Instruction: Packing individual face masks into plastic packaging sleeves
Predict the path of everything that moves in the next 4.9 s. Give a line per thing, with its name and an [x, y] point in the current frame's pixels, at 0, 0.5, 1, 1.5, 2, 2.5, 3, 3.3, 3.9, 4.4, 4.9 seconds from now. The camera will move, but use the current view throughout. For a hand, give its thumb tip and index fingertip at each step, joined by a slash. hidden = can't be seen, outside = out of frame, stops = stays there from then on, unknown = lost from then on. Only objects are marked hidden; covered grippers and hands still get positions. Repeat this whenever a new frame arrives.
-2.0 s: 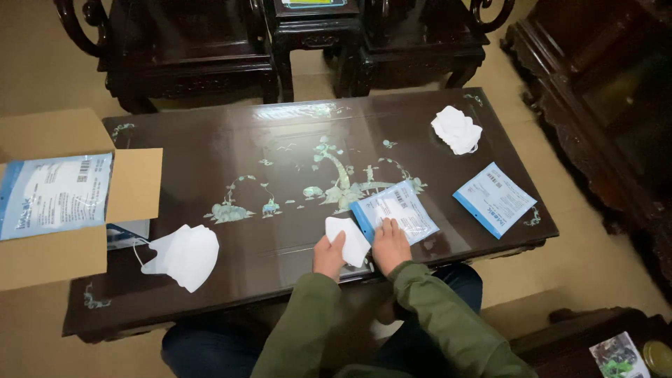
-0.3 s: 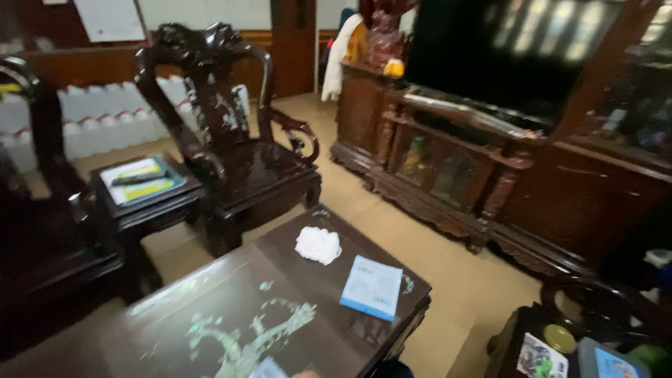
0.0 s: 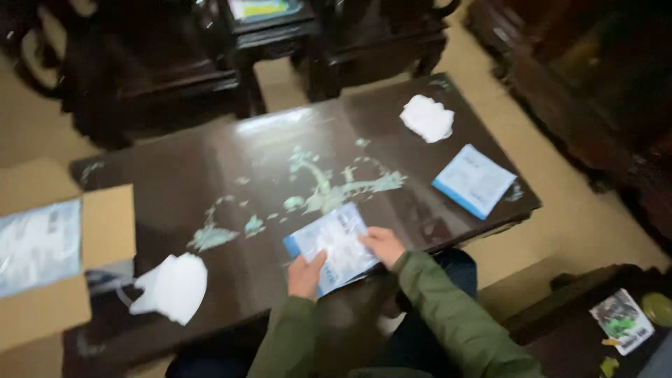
blue and white plastic mask sleeve: [332, 248] [325, 244] [317, 235] [349, 211] [353, 213] [343, 219] stops
white face mask: [174, 287] [174, 287] [174, 287] [174, 287] [174, 287] [176, 280] [262, 217] [288, 253] [307, 269] [307, 273] [306, 277]
left hand: [326, 252]/[318, 247] [325, 254]/[309, 253] [320, 255]/[312, 239] [289, 258]/[272, 245] [228, 268]/[195, 264] [191, 288]/[186, 281] [260, 223]/[246, 227] [280, 256]/[275, 258] [295, 267]/[290, 271] [297, 260]/[290, 258] [304, 270]/[300, 264]
right hand: [359, 236]/[360, 241] [344, 247]/[353, 233] [328, 248]/[333, 231] [370, 215]/[371, 198] [354, 229]/[354, 214] [322, 265]/[318, 249] [324, 256]/[321, 242] [322, 238]/[324, 235] [319, 236]/[318, 245] [315, 263]/[326, 255] [310, 271]/[310, 265]

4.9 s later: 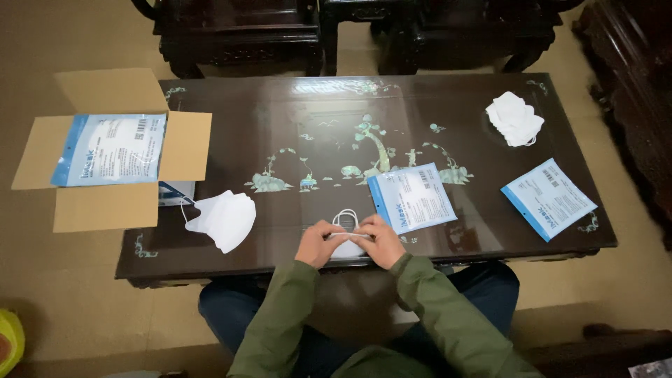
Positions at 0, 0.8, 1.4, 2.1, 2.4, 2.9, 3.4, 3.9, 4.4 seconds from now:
blue and white plastic mask sleeve: [412, 198] [408, 196] [398, 201] [380, 222] [378, 229] [375, 220] [428, 198] stops
white face mask: [348, 245] [353, 226] [372, 221] hidden hidden hidden hidden hidden hidden
white face mask: [225, 218] [225, 218] [225, 218] [225, 218] [225, 218] [225, 218] [225, 218] [225, 218] [240, 213]
left hand: [347, 237]/[344, 230] [351, 221]/[350, 226] [371, 219]/[368, 220] [371, 229]/[362, 226] [357, 232]/[355, 235] [362, 232]/[350, 209] [335, 228]/[320, 211] [266, 220]/[241, 209] [243, 212]/[241, 209]
right hand: [352, 240]/[353, 234] [388, 216]/[396, 214] [392, 217]/[395, 220] [405, 219]/[422, 205] [389, 230]/[396, 221] [366, 233]/[370, 216] [422, 207]/[423, 189] [367, 237]/[366, 218] [365, 238]/[366, 219]

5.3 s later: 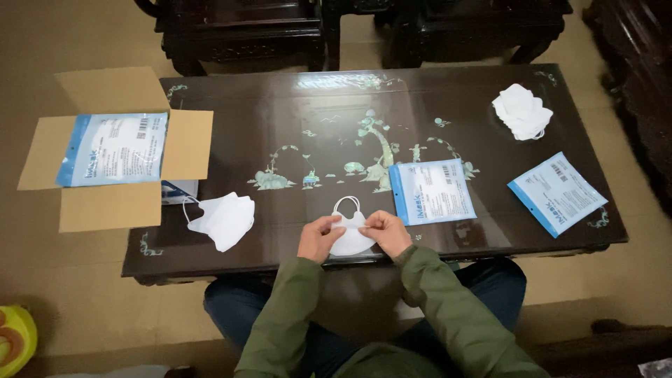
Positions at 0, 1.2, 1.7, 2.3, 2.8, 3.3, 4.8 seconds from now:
blue and white plastic mask sleeve: [432, 192] [431, 194] [403, 203] [398, 206] [374, 215] [375, 222] [438, 201]
white face mask: [352, 235] [353, 232] [368, 224] [368, 224] hidden hidden hidden
left hand: [345, 232]/[341, 219] [348, 223]/[345, 224] [362, 219]/[361, 218] [366, 223]/[364, 228] [373, 226]/[361, 221] [360, 228]/[356, 230] [284, 214]/[261, 199]
right hand: [363, 232]/[369, 224] [399, 209]/[416, 198] [385, 228]/[390, 226] [382, 230]/[387, 231] [389, 226]/[398, 218] [395, 221]/[401, 212] [365, 228]/[367, 209]

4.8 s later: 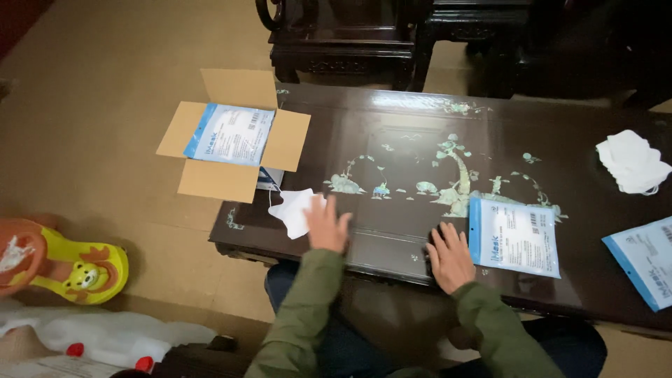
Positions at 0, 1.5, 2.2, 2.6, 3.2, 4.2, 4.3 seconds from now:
blue and white plastic mask sleeve: [513, 236] [513, 236] [513, 236] [513, 236] [513, 236] [510, 235] [499, 238]
white face mask: [296, 210] [372, 214] [402, 195] [421, 238] [421, 252] stops
left hand: [352, 215]/[334, 198] [369, 194]/[361, 200] [388, 206]/[379, 203] [406, 245]/[399, 242] [416, 248]/[412, 231] [415, 235]/[412, 241] [420, 236]/[417, 240]
right hand: [428, 247]/[433, 229] [429, 246]/[431, 232] [432, 245]/[434, 231] [429, 228]/[439, 222] [425, 247]/[426, 230] [473, 241]/[486, 243] [468, 244]/[474, 248]

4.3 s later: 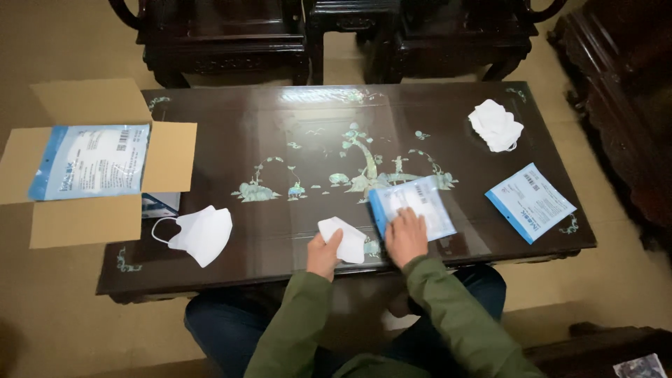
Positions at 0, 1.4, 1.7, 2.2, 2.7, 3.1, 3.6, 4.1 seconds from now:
blue and white plastic mask sleeve: [412, 211] [368, 232] [360, 230] [360, 227] [391, 211] [416, 201] stops
white face mask: [204, 233] [204, 233] [204, 233] [204, 233] [204, 233] [204, 233] [204, 233] [228, 212]
left hand: [343, 227]/[342, 232] [368, 236]/[356, 233] [356, 230]/[351, 233] [356, 240]/[333, 222] [323, 233]/[311, 215] [323, 232]/[310, 217] [239, 232]/[215, 225] [224, 217]/[223, 215]
right hand: [387, 223]/[393, 226] [386, 231]/[395, 216] [376, 239]/[383, 228] [358, 237]/[366, 218] [387, 218]/[391, 201] [406, 209]/[411, 193] [348, 241]/[349, 225] [346, 242]/[348, 227]

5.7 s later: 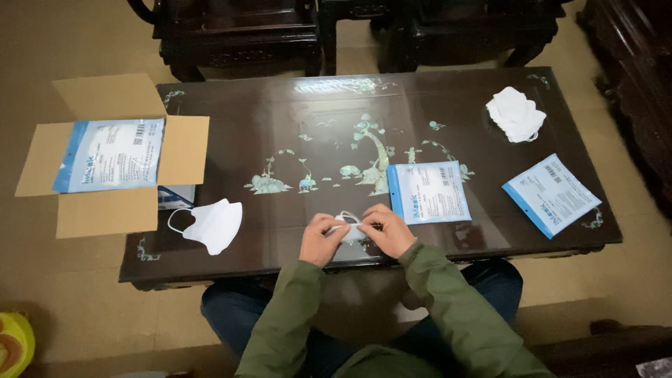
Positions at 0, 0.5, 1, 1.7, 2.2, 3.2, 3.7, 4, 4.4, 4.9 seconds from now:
blue and white plastic mask sleeve: [428, 192] [428, 194] [401, 206] [388, 215] [373, 226] [371, 221] [433, 195] stops
white face mask: [350, 232] [348, 231] [363, 229] [367, 229] hidden hidden hidden hidden hidden hidden
left hand: [349, 230]/[344, 225] [347, 224]/[342, 224] [360, 222]/[358, 223] [363, 214]/[371, 225] [366, 229]/[355, 227] [342, 220]/[329, 205] [315, 221]/[297, 207] [315, 221]/[298, 209] [260, 220]/[229, 212] [227, 233]/[221, 222]
right hand: [361, 229]/[361, 227] [399, 202]/[416, 190] [386, 231]/[387, 229] [371, 240]/[377, 239] [391, 219]/[400, 207] [367, 228]/[371, 210] [424, 202]/[429, 187] [365, 227]/[364, 208] stops

